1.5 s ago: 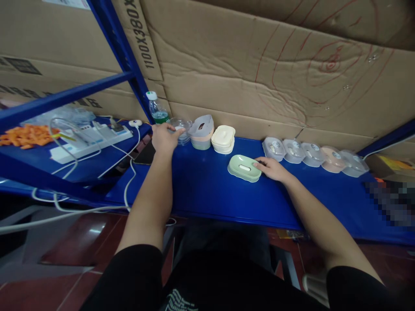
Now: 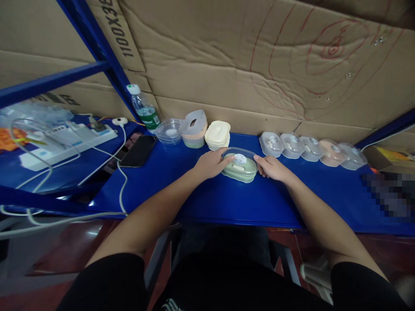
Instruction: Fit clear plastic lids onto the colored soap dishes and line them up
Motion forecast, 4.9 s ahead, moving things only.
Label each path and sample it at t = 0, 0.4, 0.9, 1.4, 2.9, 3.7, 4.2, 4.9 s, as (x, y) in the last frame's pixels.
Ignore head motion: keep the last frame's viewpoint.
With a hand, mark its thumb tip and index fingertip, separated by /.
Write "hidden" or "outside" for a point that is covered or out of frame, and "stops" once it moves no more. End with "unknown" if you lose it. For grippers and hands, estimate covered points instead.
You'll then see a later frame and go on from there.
green soap dish: (240, 169) (240, 169) (239, 166) (251, 143) stops
clear plastic lid: (239, 160) (240, 163) (239, 161) (251, 140) stops
cream soap dish base: (217, 132) (217, 132) (217, 132) (217, 132) (240, 158) (232, 177) (233, 178) (232, 182)
gray soap dish: (194, 123) (194, 123) (194, 123) (194, 123) (194, 123) (195, 121) (196, 117) (238, 156)
left hand: (234, 157)/(229, 151) (233, 157)/(227, 161) (229, 150)/(227, 154) (231, 159)/(227, 149) (228, 159)/(220, 156) (201, 135)/(192, 124) (195, 132)/(187, 126) (225, 148)/(220, 153)
right hand: (253, 155)/(262, 175) (250, 160)/(262, 176) (249, 173)/(246, 162) (253, 160)/(249, 152) (255, 162)/(256, 161) (246, 170)/(257, 175) (247, 171)/(256, 174) (252, 163)/(260, 168)

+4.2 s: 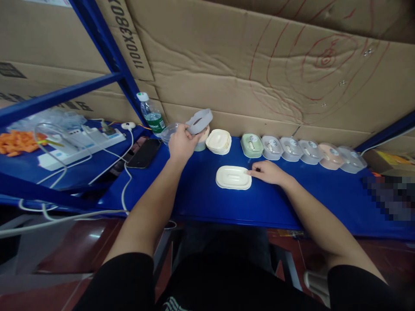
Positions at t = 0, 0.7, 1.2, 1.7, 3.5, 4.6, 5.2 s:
gray soap dish: (199, 121) (238, 157) (235, 170) (233, 174) (232, 173) (230, 173) (225, 170)
clear plastic lid: (170, 133) (170, 133) (170, 133) (170, 133) (185, 116) (230, 167) (226, 166)
left hand: (198, 136)/(191, 130) (226, 150)/(221, 155) (226, 160)/(222, 167) (226, 166)/(220, 171) (168, 111)/(168, 118) (228, 158)/(222, 160) (224, 161)/(214, 163)
right hand: (247, 173)/(256, 176) (252, 165)/(260, 170) (247, 171)/(260, 178) (244, 174)/(259, 177) (245, 171)/(255, 177) (245, 162)/(254, 173) (241, 184)/(238, 161)

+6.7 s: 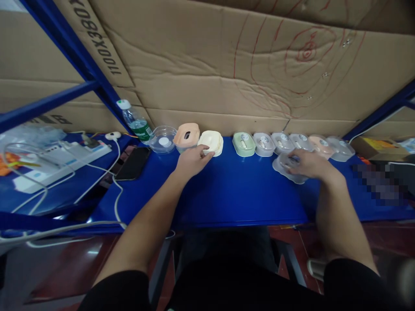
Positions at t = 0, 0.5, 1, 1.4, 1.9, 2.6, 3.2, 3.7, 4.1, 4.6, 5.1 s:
gray soap dish: (290, 170) (342, 162) (350, 174) stops
clear plastic lid: (290, 165) (342, 158) (351, 171) stops
cream soap dish base: (211, 142) (211, 142) (211, 142) (233, 155) (227, 179) (221, 183) (221, 183) (221, 183) (223, 185) (222, 188) hidden
pink soap dish: (187, 135) (187, 135) (187, 135) (187, 135) (187, 135) (189, 123) (230, 154) (226, 171) stops
left hand: (212, 152)/(208, 149) (199, 147)/(195, 139) (207, 153)/(206, 151) (220, 167)/(217, 164) (209, 154)/(206, 152) (193, 144)/(184, 136) (216, 158)/(215, 149) (216, 161)/(215, 165) (219, 163)/(212, 169) (220, 165)/(210, 170) (165, 140)/(164, 135)
right hand: (289, 170)/(289, 158) (328, 161)/(338, 151) (239, 162)/(235, 148) (245, 155)/(245, 141) (235, 172)/(249, 176) (237, 164)/(239, 163) (239, 162)/(243, 154) (235, 164)/(250, 181) (234, 165)/(246, 178) stops

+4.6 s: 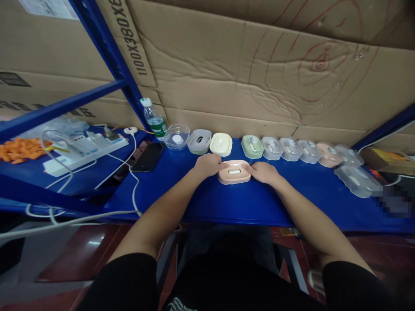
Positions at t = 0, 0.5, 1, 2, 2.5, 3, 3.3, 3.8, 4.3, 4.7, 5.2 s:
pink soap dish: (234, 171) (235, 170) (235, 171) (234, 171) (235, 172) (236, 172) (235, 171) (238, 168) (255, 171) (299, 172) (324, 174)
clear plastic lid: (177, 136) (178, 134) (178, 137) (237, 151) (236, 163) (236, 166) (235, 165) (239, 163) (255, 166) (299, 167) (325, 170)
left hand: (228, 165)/(218, 169) (179, 137)/(178, 132) (181, 146)/(182, 145) (220, 140)/(222, 140) (227, 157)/(223, 159) (228, 160)/(223, 164) (228, 158)/(223, 165) (228, 156)/(227, 162) (222, 149)/(222, 144) (219, 146)/(218, 143) (225, 159)/(223, 151)
right hand: (241, 164)/(251, 176) (242, 165)/(252, 176) (242, 168)/(252, 175) (246, 165)/(253, 140) (247, 175)/(246, 152) (248, 182)/(244, 160) (247, 179)/(238, 159) (245, 173)/(242, 159) (249, 172)/(247, 167) (292, 167)/(298, 160) (270, 158)/(275, 158)

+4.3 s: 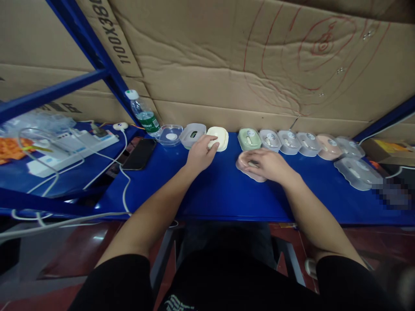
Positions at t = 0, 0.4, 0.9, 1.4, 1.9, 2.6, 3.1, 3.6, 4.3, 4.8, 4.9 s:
pink soap dish: (251, 168) (298, 167) (325, 170) stops
clear plastic lid: (251, 162) (298, 162) (327, 165) stops
cream soap dish base: (218, 138) (218, 138) (218, 138) (218, 139) (239, 147) (239, 172) (235, 174) (234, 177) (234, 177) (234, 177) hidden
gray soap dish: (193, 134) (193, 134) (193, 134) (193, 134) (193, 134) (193, 134) (198, 134) (234, 145) (235, 167) stops
left hand: (217, 144)/(217, 139) (213, 141)/(213, 138) (221, 154)/(219, 146) (215, 151)/(216, 149) (232, 161)/(229, 162) (215, 146)/(210, 139) (196, 145)/(190, 137) (219, 145)/(215, 143) (224, 159)/(222, 162) stops
right hand: (246, 168)/(244, 163) (291, 161)/(297, 155) (268, 153)/(273, 152) (285, 149)/(297, 158) (257, 156)/(262, 134) (247, 166)/(259, 170) (245, 170)/(253, 171) (249, 159)/(251, 147) (245, 178)/(257, 182) (245, 176)/(257, 176) (245, 171)/(252, 168)

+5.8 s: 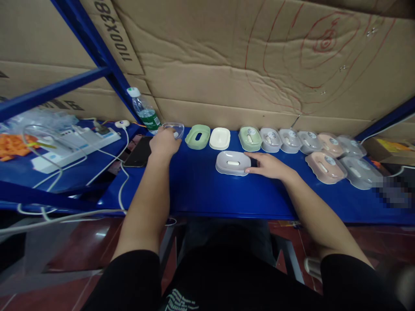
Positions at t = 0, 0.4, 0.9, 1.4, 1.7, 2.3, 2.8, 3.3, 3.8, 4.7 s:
gray soap dish: (233, 163) (233, 163) (233, 163) (233, 163) (233, 164) (233, 163) (234, 163) (249, 162) (267, 166) (300, 165)
clear plastic lid: (173, 131) (175, 132) (216, 122) (235, 154) (234, 158) (233, 158) (235, 159) (249, 158) (267, 161) (302, 161)
left hand: (181, 140)/(177, 133) (177, 140)/(172, 138) (203, 123)/(199, 127) (226, 146)/(226, 150) (228, 146)/(226, 156) (227, 150)/(226, 155) (225, 147)/(223, 158) (231, 151)/(232, 157) (232, 159)/(232, 154) (229, 160)/(228, 151)
right hand: (245, 171)/(241, 153) (245, 171)/(242, 153) (247, 162)/(248, 137) (244, 170)/(246, 144) (243, 169)/(246, 150) (242, 167)/(239, 149) (242, 170)/(241, 150) (251, 158)/(253, 146) (255, 162)/(255, 153) (249, 166)/(246, 155)

